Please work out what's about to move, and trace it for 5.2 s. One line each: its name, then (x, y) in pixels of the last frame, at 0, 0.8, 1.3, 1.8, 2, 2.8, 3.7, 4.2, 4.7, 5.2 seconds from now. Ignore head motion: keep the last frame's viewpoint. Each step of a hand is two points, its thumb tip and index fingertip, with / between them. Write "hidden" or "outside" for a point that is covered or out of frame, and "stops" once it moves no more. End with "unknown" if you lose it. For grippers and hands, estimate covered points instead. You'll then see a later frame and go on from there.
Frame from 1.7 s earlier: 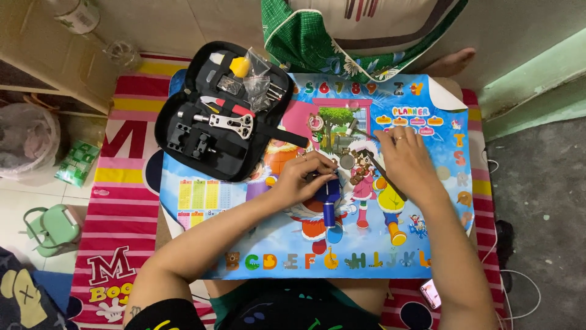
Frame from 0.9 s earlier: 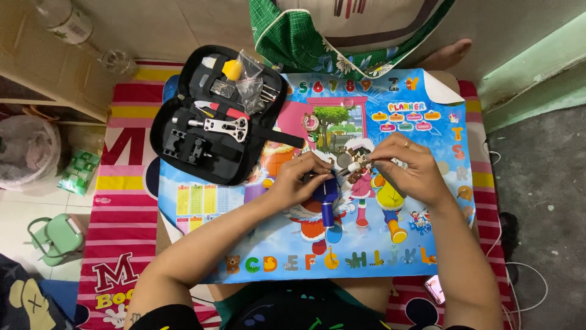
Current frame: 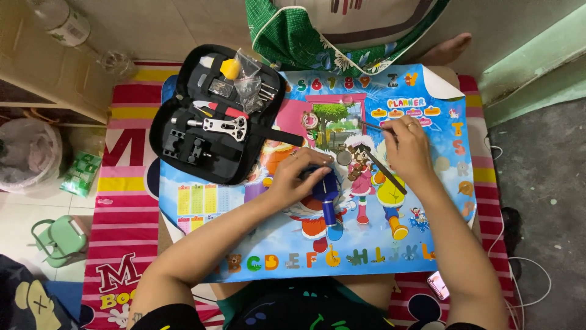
left hand: (330, 170)/(327, 167) (321, 178)/(314, 172) (321, 176)/(314, 174) (321, 175)/(314, 175) (320, 175)/(314, 174) (320, 176)/(314, 174) (314, 182)/(307, 175) (319, 182)/(310, 178) stops
right hand: (387, 131)/(383, 129) (335, 166)/(330, 166) (337, 168)/(334, 170) (331, 171)/(329, 174) (337, 167)/(334, 169) (333, 167)/(331, 170) (337, 167)/(336, 170) (333, 171)/(327, 170) (331, 171)/(327, 170) (337, 169)/(335, 170)

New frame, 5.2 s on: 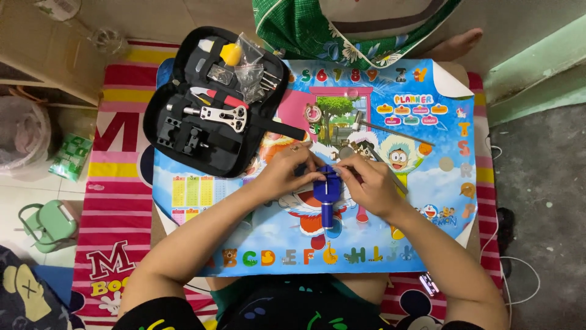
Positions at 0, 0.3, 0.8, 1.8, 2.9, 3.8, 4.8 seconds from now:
right hand: (340, 166)/(337, 167) (338, 167)/(335, 170) (335, 171)/(331, 172) (333, 170)/(328, 171) (331, 170)/(329, 174) (328, 178)/(326, 175) (341, 166)/(326, 158)

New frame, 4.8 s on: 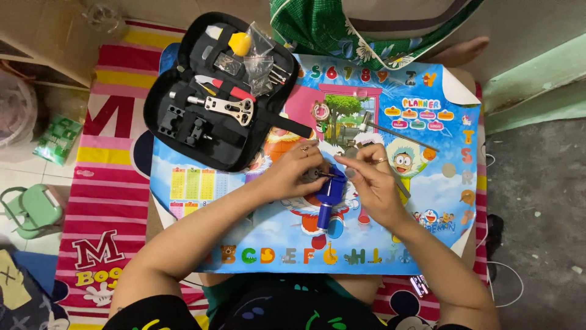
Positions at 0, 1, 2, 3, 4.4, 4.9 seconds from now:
right hand: (352, 167)/(337, 158) (340, 169)/(333, 172) (328, 171)/(329, 176) (342, 171)/(336, 174) (331, 169)/(330, 176) (363, 163)/(351, 169)

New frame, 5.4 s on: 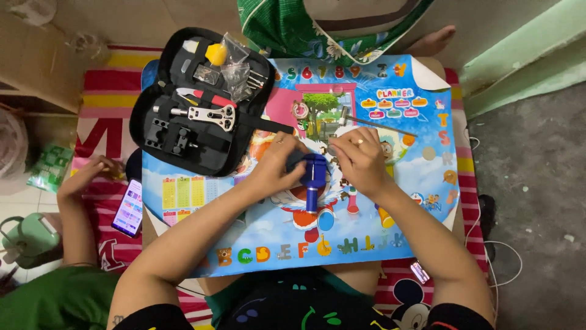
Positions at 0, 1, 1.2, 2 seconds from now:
blue watch link remover: (314, 180) (271, 148) (289, 165) (301, 156)
left hand: (305, 163)/(306, 152) (302, 177)/(308, 166) (332, 199)/(332, 176) (346, 191)/(328, 151)
right hand: (332, 142)/(330, 143) (475, 274)/(475, 272) (446, 283)/(448, 282) (452, 278)/(446, 270)

